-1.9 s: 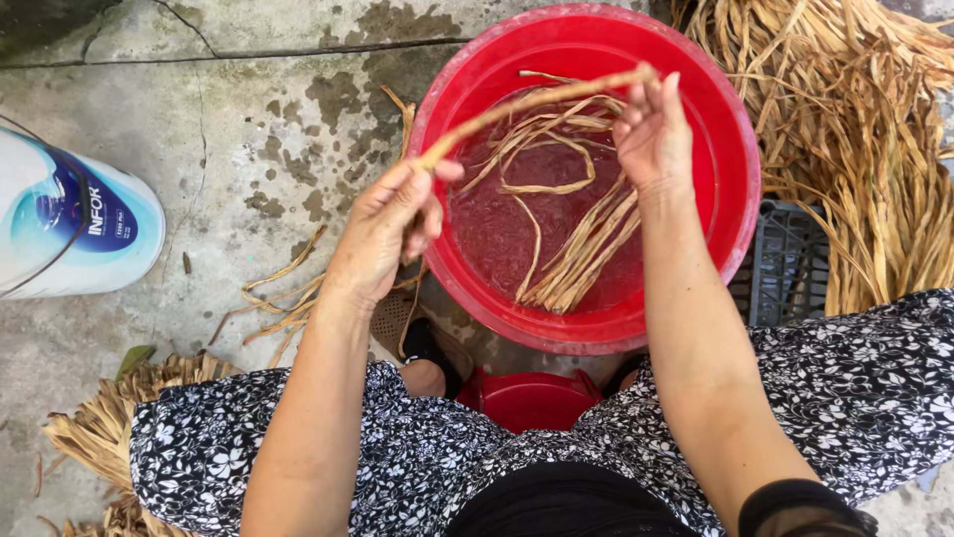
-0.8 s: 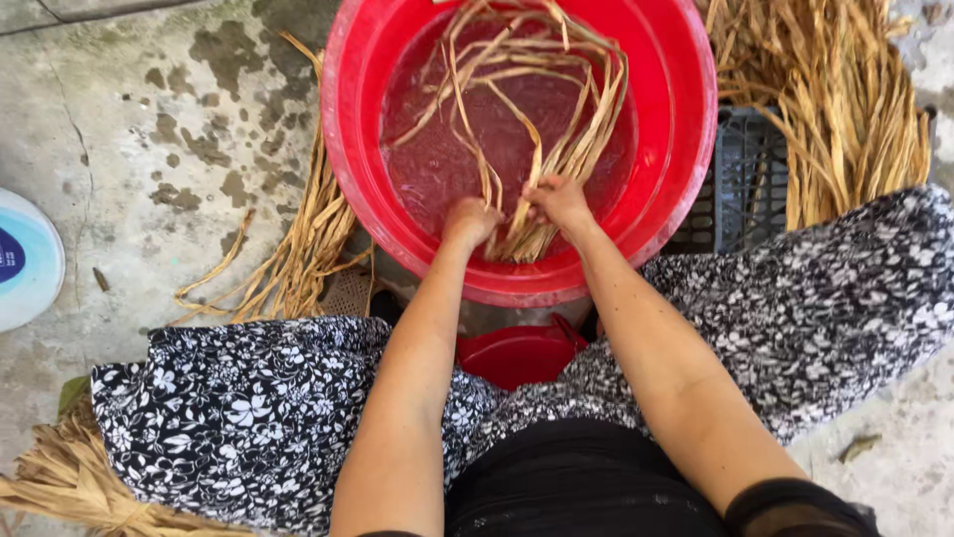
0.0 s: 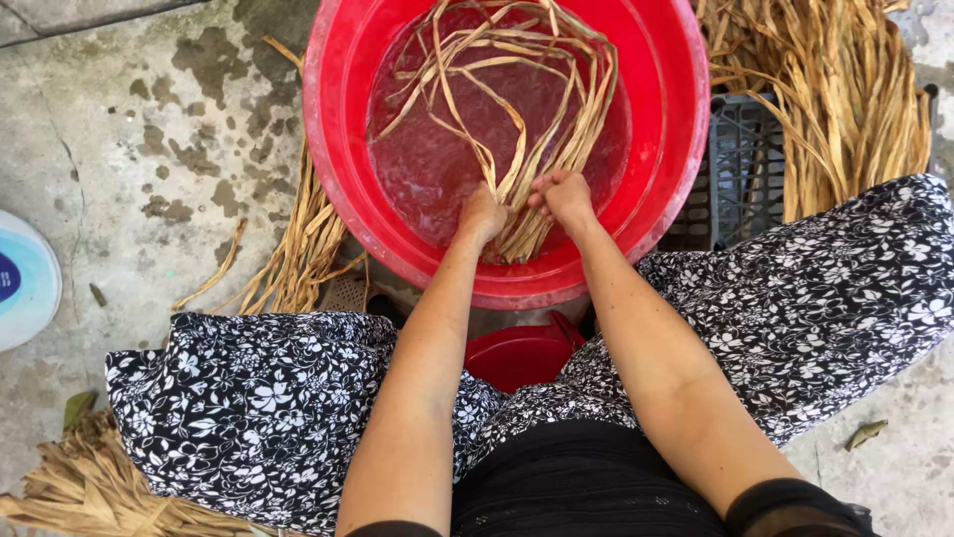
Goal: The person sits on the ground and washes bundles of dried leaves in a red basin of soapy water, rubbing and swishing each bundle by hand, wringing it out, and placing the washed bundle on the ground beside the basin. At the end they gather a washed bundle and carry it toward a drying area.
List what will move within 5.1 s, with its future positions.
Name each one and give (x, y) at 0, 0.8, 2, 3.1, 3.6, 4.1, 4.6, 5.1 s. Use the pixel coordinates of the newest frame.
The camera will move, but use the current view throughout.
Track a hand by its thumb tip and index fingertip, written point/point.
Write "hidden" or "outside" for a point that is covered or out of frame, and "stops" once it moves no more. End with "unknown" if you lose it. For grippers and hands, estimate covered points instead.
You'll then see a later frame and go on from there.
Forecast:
bundle of dried leaves: (574, 142) (557, 120) (530, 110) (440, 63) (478, 122) (463, 98) (489, 106) (430, 72)
left hand: (515, 204)/(495, 186) (519, 202)/(515, 181) (499, 212)/(506, 208) (397, 213)/(403, 195) (507, 217)/(508, 244) (430, 199)/(431, 187) (503, 226)/(500, 254) (420, 186)/(426, 187)
right hand: (534, 175)/(527, 181) (501, 159)/(499, 165) (507, 177)/(508, 179) outside/(565, 20) (458, 111)/(456, 106) (618, 28)/(572, 54) (466, 110)/(460, 104) (569, 42)/(523, 85)

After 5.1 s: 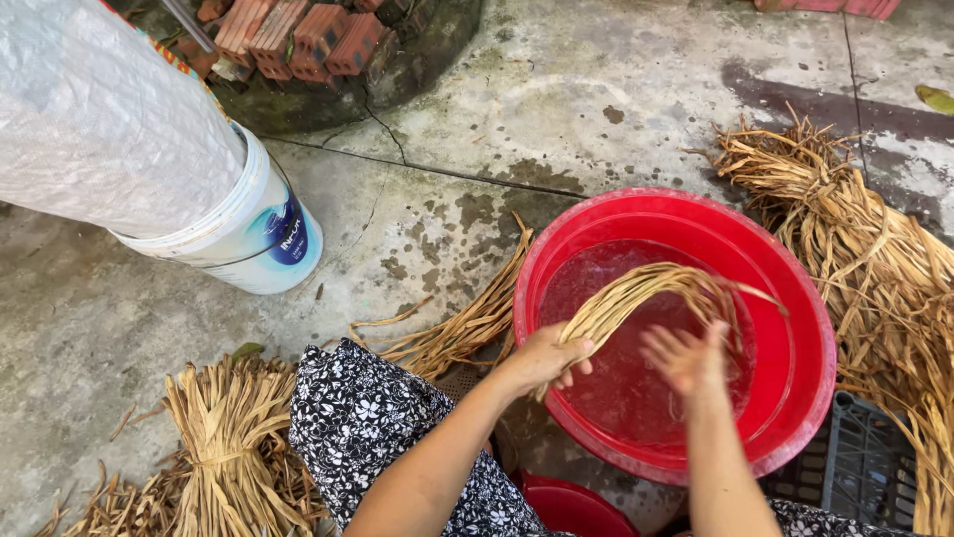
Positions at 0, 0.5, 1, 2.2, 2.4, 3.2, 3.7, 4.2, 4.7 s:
bundle of dried leaves: (638, 286) (662, 367) (636, 291) (631, 339) (679, 349) (640, 312) (634, 298) (777, 219) (873, 329)
left hand: (587, 344)/(588, 348) (623, 397)/(606, 417) (592, 344)/(591, 360) (623, 427)/(605, 440) (648, 436)/(634, 446) (592, 363)/(582, 344) (596, 370)/(589, 358) (596, 360)/(592, 347) (594, 369)/(592, 354)
right hand: (726, 320)/(679, 331) (668, 323)/(661, 324) (643, 301)/(608, 309) (614, 334)/(614, 329) (693, 329)/(677, 326) (679, 353)/(675, 354) (627, 428)/(600, 401) (950, 259)/(946, 246) outside

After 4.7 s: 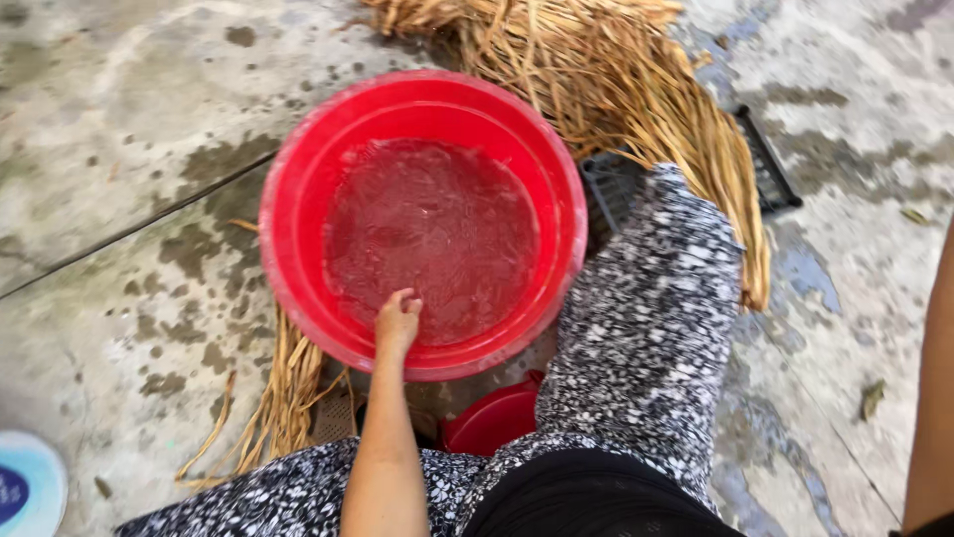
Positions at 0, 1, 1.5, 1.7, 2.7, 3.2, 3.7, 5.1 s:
bundle of dried leaves: (544, 123) (698, 164) hidden hidden hidden hidden hidden hidden
bundle of dried leaves: (291, 380) (291, 380) (291, 380) (291, 380) (300, 343) (262, 341) (228, 347) (128, 357)
left hand: (420, 296)/(410, 285) (419, 306)/(410, 294) (328, 237)/(328, 224) (226, 255)/(222, 244) (291, 349)/(274, 338) (268, 344)/(247, 365) (242, 349)/(207, 350) (152, 397)/(151, 334)
right hand: outside (708, 252)/(761, 228) (626, 104)/(624, 72) (521, 126)/(508, 90) (487, 222)/(476, 197) (484, 217)/(469, 194) (486, 210)/(471, 190) (218, 311)/(140, 265)

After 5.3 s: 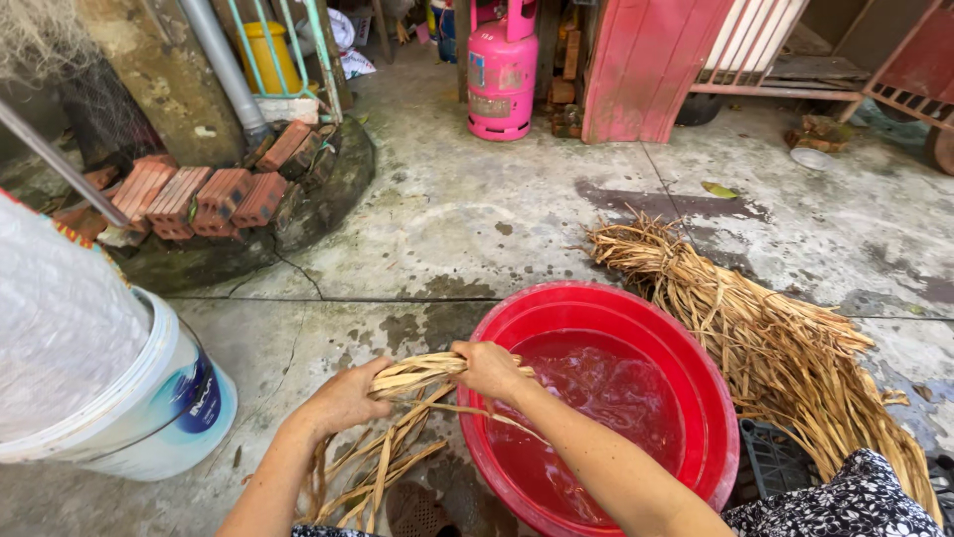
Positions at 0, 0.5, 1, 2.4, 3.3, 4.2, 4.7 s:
bundle of dried leaves: (410, 376) (508, 314) (631, 304) (610, 345) (619, 336) (618, 347) (615, 343)
left hand: (384, 410)/(391, 381) (300, 424)/(298, 429) (306, 437)/(298, 423) (556, 451)/(539, 456) (580, 380)/(574, 375) (600, 416)/(613, 432) (592, 412)/(601, 425)
right hand: (447, 370)/(454, 359) (576, 324)/(572, 320) (632, 368)/(638, 370) (583, 450)/(587, 446) (588, 450)/(588, 450) (604, 421)/(602, 433) (596, 411)/(589, 415)

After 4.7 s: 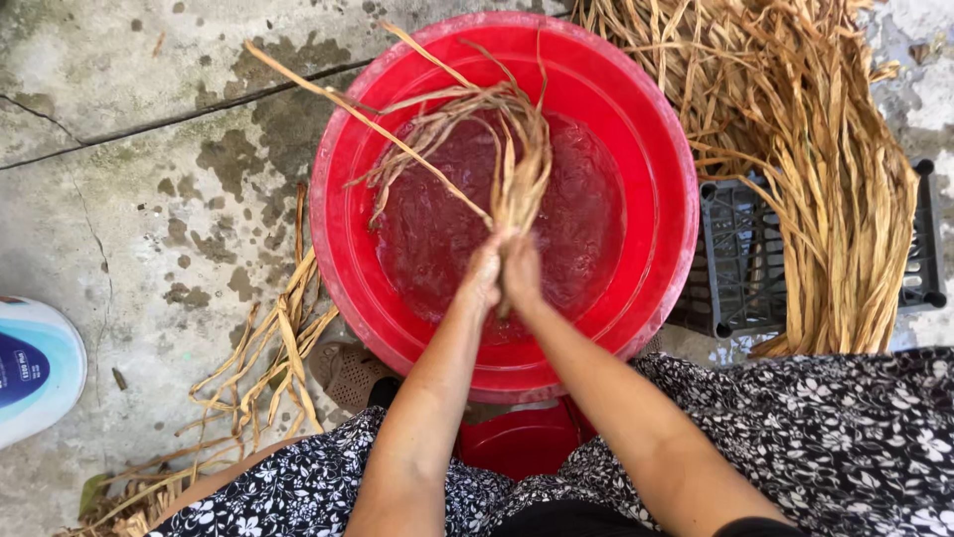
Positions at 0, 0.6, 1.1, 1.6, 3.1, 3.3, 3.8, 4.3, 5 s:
bundle of dried leaves: (519, 172) (514, 186) (518, 175) (520, 178) (509, 201) (478, 201) (473, 202) (497, 214) (509, 227)
left hand: (510, 220)/(525, 224) (489, 236)/(500, 247) (512, 227)/(537, 233) (510, 227)/(530, 239) (513, 212)/(530, 222) (466, 203)/(486, 208) (465, 206)/(485, 212) (517, 253)/(502, 235) (500, 212)/(524, 213)
right hand: (513, 224)/(508, 222) (552, 207)/(537, 223) (524, 216)/(523, 223) (522, 218)/(518, 227) (528, 191)/(537, 180) (465, 228)/(485, 199) (459, 235)/(467, 222) (553, 191)/(549, 204) (515, 206)/(521, 196)

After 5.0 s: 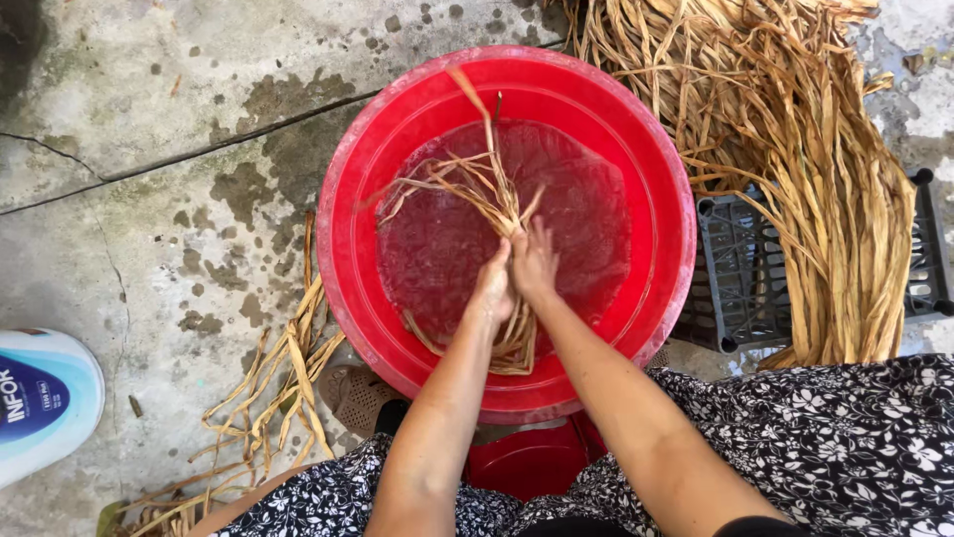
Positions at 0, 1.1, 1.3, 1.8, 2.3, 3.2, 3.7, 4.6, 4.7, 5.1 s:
bundle of dried leaves: (511, 246) (544, 268) (559, 278) (525, 284) (525, 306) (463, 321) (464, 318) (501, 266) (522, 261) (494, 251)
left hand: (501, 232)/(525, 232) (553, 284)/(549, 278) (553, 281)/(554, 286) (512, 231)/(525, 232) (519, 238)/(535, 239) (452, 224)/(476, 225) (444, 230)/(476, 226) (496, 248)/(474, 239) (493, 262)/(474, 261) (499, 255)/(501, 252)
right hand: (515, 226)/(522, 216) (536, 212)/(535, 206) (541, 234)/(538, 236) (521, 222)/(522, 209) (528, 221)/(529, 205) (473, 262)/(475, 236) (465, 252)/(459, 230) (485, 255)/(484, 244) (507, 250)/(512, 233) (474, 247)/(491, 235)

